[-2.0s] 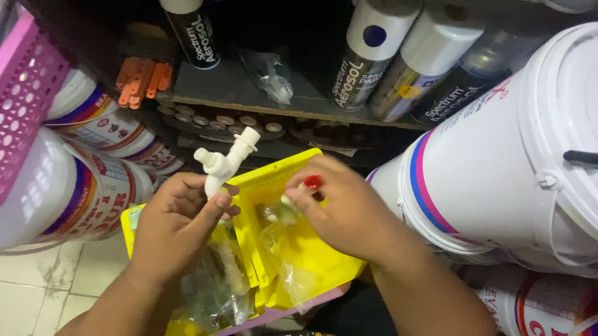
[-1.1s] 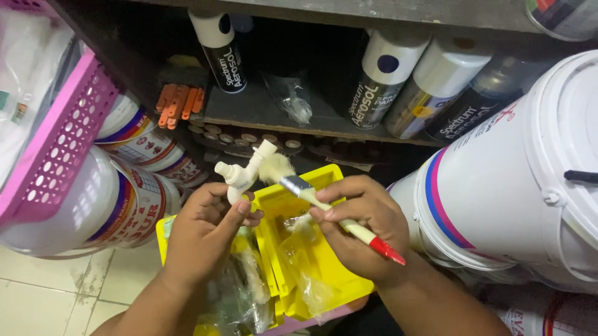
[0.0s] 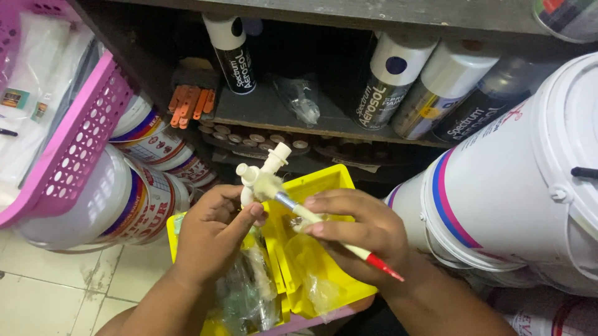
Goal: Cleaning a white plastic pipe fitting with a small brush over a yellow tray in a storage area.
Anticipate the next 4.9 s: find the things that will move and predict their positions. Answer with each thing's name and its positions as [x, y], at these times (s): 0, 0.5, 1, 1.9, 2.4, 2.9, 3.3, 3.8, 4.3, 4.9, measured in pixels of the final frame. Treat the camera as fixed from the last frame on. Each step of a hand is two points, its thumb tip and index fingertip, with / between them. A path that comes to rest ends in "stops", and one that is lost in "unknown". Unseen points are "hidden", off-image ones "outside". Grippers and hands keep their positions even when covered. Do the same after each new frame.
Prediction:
white plastic tap fitting: [261, 177] [266, 176] [266, 176] [257, 169] [255, 167] [260, 171] [254, 167] stops
small paintbrush with red-tipped cream handle: [325, 228] [338, 209] [340, 213] [342, 199] [342, 197] [338, 206] [337, 204] [338, 204] [344, 205] [333, 207]
left hand: [260, 208]/[255, 199] [260, 209]/[256, 195] [259, 209]/[252, 194] [240, 194]/[243, 180] [240, 193]/[244, 177] [242, 193]/[246, 179] [237, 191]/[240, 177] [240, 191]/[241, 177] [238, 188]/[239, 175] [236, 190]/[237, 174]
right hand: [310, 240]/[312, 229] [322, 220]/[331, 209] [321, 220]/[330, 210] [328, 200]/[334, 200] [326, 199]/[332, 197] [324, 208]/[329, 206] [322, 205]/[327, 204] [324, 205]/[327, 201] [330, 208]/[338, 208] [321, 213]/[324, 209]

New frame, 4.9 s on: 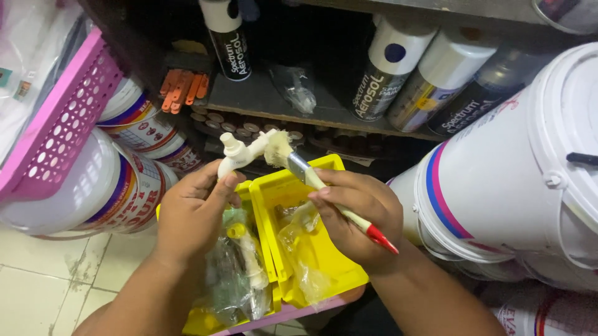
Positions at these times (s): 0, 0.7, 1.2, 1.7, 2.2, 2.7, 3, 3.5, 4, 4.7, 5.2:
small paintbrush with red-tipped cream handle: [329, 192] [308, 196] [309, 193] [310, 199] [311, 195] [310, 193] [313, 196] [334, 189] [335, 194] [320, 190] [317, 193]
left hand: [229, 176]/[230, 160] [235, 177]/[231, 159] [237, 178]/[235, 161] [233, 179]/[232, 163] [236, 178]/[234, 164] [240, 181]/[237, 172] [238, 181]/[237, 172] [230, 179]/[233, 168] [228, 178]/[235, 165] [245, 191]/[239, 176] [243, 189]/[239, 174]
right hand: [316, 199]/[320, 194] [303, 206]/[295, 196] [304, 205]/[296, 196] [304, 212]/[296, 202] [301, 205]/[295, 198] [300, 198]/[298, 191] [301, 202]/[298, 195] [314, 188]/[319, 183] [319, 194]/[322, 187] [314, 195]/[308, 188] [311, 201]/[304, 195]

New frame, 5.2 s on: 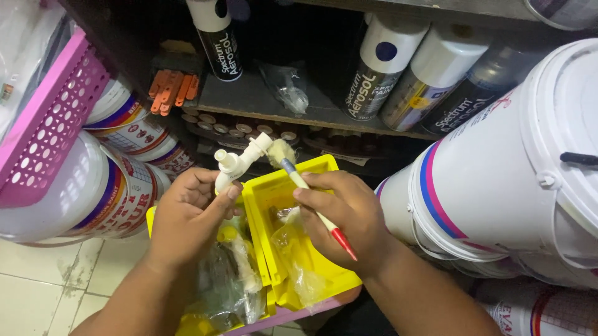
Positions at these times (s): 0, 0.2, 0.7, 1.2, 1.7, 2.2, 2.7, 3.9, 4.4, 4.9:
white plastic tap fitting: [241, 161] [240, 161] [240, 162] [240, 162] [242, 162] [235, 162] [236, 163] [228, 234] [214, 216] [213, 217]
small paintbrush with red-tipped cream handle: [309, 195] [306, 194] [311, 195] [313, 193] [314, 192] [317, 195] [321, 195] [293, 210] [277, 184] [274, 180]
left hand: [235, 191]/[231, 176] [232, 190]/[228, 175] [232, 187]/[229, 168] [236, 190]/[235, 162] [234, 193]/[227, 158] [224, 190]/[226, 162] [221, 191]/[227, 168] [255, 247]/[251, 225] [245, 222]/[236, 206] [249, 221]/[236, 208]
right hand: [304, 203]/[296, 197] [301, 204]/[293, 197] [304, 203]/[298, 199] [308, 201]/[301, 197] [306, 199]/[299, 197] [307, 201]/[304, 199] [310, 203]/[311, 202] [278, 220]/[284, 209] unknown

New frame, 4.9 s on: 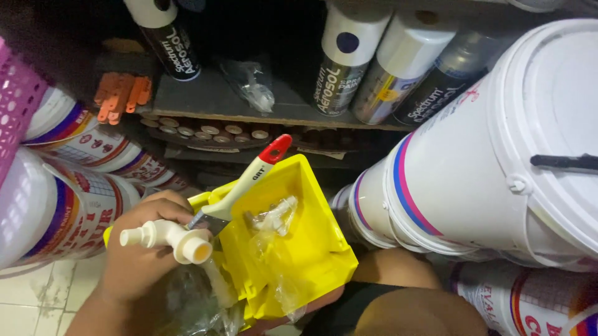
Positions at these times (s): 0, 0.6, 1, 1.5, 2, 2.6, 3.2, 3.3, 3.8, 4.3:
white plastic tap fitting: [168, 238] [182, 251] [185, 207] [188, 186] [191, 185] [193, 186] [194, 189] [193, 188] [196, 187] [189, 183]
small paintbrush with red-tipped cream handle: [236, 190] [243, 210] [266, 197] [273, 208] [272, 210] [269, 212] [281, 220] [283, 223] [270, 213] [274, 215]
left hand: [210, 237]/[195, 225] [207, 259]/[209, 235] [203, 220]/[194, 196] [193, 202]/[191, 195] [194, 198]/[190, 196] [194, 199]/[191, 198] [185, 203]/[183, 203] [189, 201]/[183, 203] [194, 197]/[185, 200] [180, 197]/[181, 200]
right hand: outside/[366, 323] [228, 240]/[230, 218] [245, 209]/[245, 191] [250, 207]/[256, 200] [250, 211]/[250, 208] [249, 216]/[249, 212] [255, 224]/[256, 219] [255, 227]/[256, 221] [252, 220]/[250, 214] [252, 217]/[251, 215]

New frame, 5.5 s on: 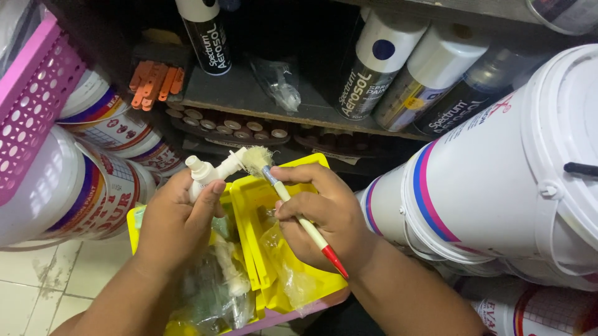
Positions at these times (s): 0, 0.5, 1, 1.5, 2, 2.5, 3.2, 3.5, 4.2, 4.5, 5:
white plastic tap fitting: [216, 172] [215, 171] [223, 180] [220, 179] [216, 176] [217, 177] [223, 181] [223, 182] [222, 182] [227, 184] [234, 187]
small paintbrush with red-tipped cream handle: [293, 208] [295, 211] [299, 205] [298, 205] [297, 211] [297, 210] [302, 206] [300, 203] [301, 198] [301, 196] [310, 207]
left hand: [215, 182]/[214, 189] [217, 181]/[209, 185] [225, 191]/[212, 182] [221, 194]/[209, 197] [218, 189]/[203, 201] [220, 191]/[204, 203] [224, 197]/[216, 191] [226, 198]/[216, 189] [225, 197]/[213, 187] [229, 200]/[219, 191] [235, 204]/[229, 192]
right hand: [281, 204]/[280, 217] [284, 205]/[281, 221] [285, 206]/[285, 216] [282, 214]/[284, 213] [282, 219]/[284, 218] [283, 216]/[283, 217] [281, 212]/[287, 211] [282, 211]/[285, 207] [281, 202]/[287, 199] [280, 199]/[287, 194] [286, 212]/[294, 207]

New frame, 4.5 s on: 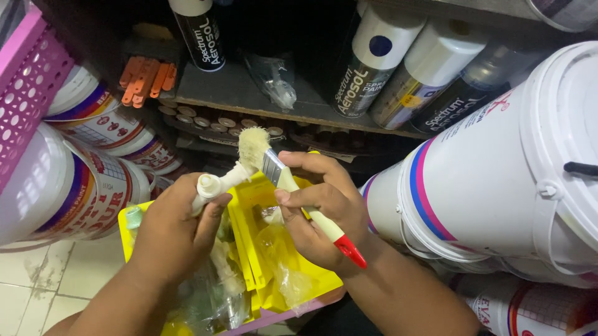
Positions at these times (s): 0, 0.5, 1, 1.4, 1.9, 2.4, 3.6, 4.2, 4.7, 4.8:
white plastic tap fitting: [221, 183] [229, 187] [214, 177] [217, 176] [222, 182] [204, 177] [215, 179] [213, 180] [216, 185] [219, 189]
small paintbrush with red-tipped cream handle: [297, 196] [307, 207] [304, 209] [306, 209] [307, 209] [305, 212] [299, 228] [310, 227] [323, 211] [327, 208]
left hand: [223, 199]/[213, 190] [230, 203]/[224, 191] [217, 196]/[207, 192] [218, 193]/[207, 188] [223, 197]/[212, 194] [216, 192]/[199, 179] [220, 201]/[233, 197] [223, 205]/[229, 186] [227, 207]/[226, 194] [227, 206]/[226, 194]
right hand: [275, 199]/[283, 194] [282, 212]/[290, 208] [282, 211]/[288, 210] [277, 209]/[289, 208] [280, 213]/[291, 212] [279, 214]/[289, 212] [282, 233]/[289, 220] [291, 227]/[301, 214] [305, 204]/[308, 199] [308, 200]/[311, 196]

